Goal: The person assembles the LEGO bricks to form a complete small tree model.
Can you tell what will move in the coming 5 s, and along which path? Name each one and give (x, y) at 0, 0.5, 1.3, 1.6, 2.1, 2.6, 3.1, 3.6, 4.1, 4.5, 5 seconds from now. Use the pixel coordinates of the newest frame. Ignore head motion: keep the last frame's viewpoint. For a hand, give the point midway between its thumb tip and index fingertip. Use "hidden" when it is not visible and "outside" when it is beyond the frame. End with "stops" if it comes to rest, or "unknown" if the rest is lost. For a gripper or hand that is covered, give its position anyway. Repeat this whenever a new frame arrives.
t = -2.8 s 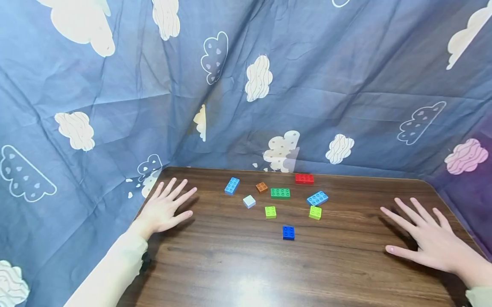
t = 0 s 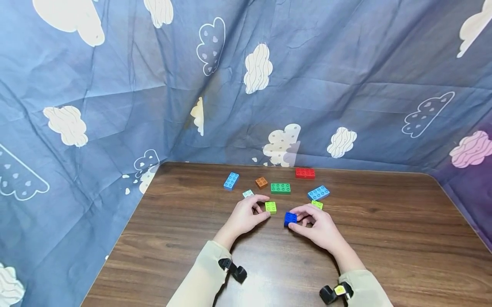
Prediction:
dark blue square brick: (291, 219) (288, 209) (282, 201) (281, 202) stops
right hand: (298, 220) (296, 209) (289, 200) stops

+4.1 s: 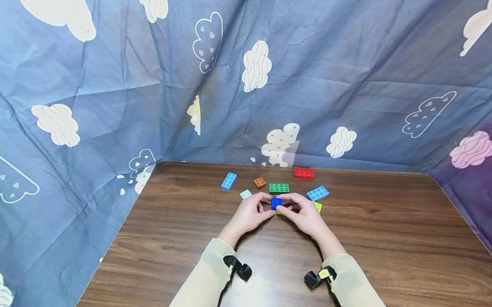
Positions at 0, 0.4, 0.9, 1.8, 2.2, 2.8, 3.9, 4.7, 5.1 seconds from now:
right hand: (285, 202) (285, 202) (285, 202) (284, 203) (286, 201) (285, 202) (285, 203) (301, 195) (316, 198)

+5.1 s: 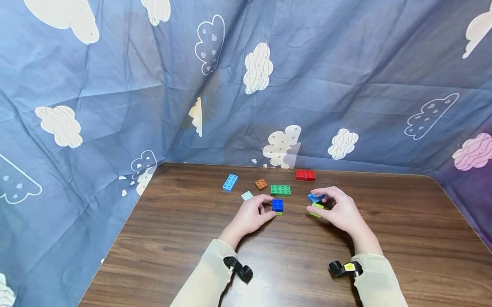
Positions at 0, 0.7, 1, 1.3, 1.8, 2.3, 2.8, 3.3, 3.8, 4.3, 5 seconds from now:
lime green square brick: (317, 209) (317, 209) (317, 209) (317, 209) (317, 209) (317, 209) (318, 208) (315, 204) (302, 200) (286, 199) (280, 200)
right hand: (317, 200) (329, 206) (328, 206) (327, 207) (325, 209) (325, 209) (326, 208) (323, 204) (310, 200) (293, 198) (289, 199)

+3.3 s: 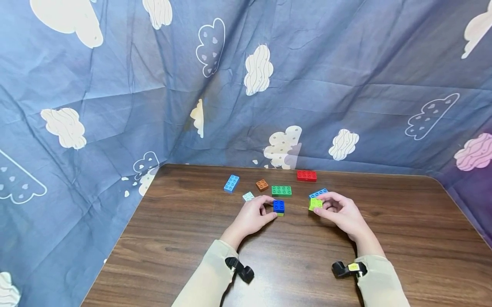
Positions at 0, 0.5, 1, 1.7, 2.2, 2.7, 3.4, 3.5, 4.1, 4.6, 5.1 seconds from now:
lime green square brick: (316, 205) (303, 201) (287, 200) (281, 200) stops
right hand: (324, 205) (311, 200) (294, 198) (290, 200) stops

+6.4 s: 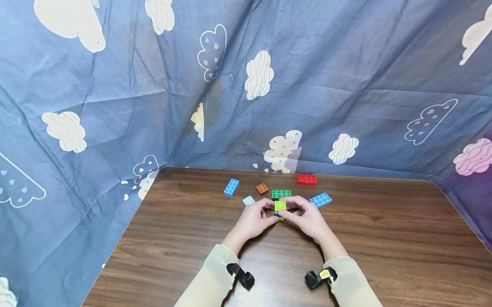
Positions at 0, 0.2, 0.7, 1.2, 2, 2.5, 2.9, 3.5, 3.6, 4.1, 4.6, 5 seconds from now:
light blue long brick: (231, 187) (231, 187) (231, 187) (231, 187) (232, 193) (232, 193) (232, 194) (232, 194) (231, 192) (236, 189) (250, 191) (260, 196)
left hand: (285, 212) (284, 212) (250, 185) (238, 184) (241, 193) (243, 193) (243, 194) (243, 192) (243, 190) (248, 186) (264, 189) (275, 193)

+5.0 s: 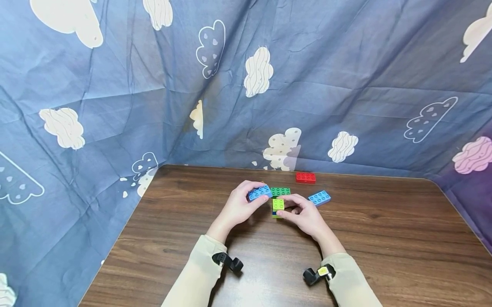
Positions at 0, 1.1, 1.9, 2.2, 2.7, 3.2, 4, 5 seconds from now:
light blue long brick: (259, 194) (267, 199) stops
left hand: (274, 191) (282, 199) stops

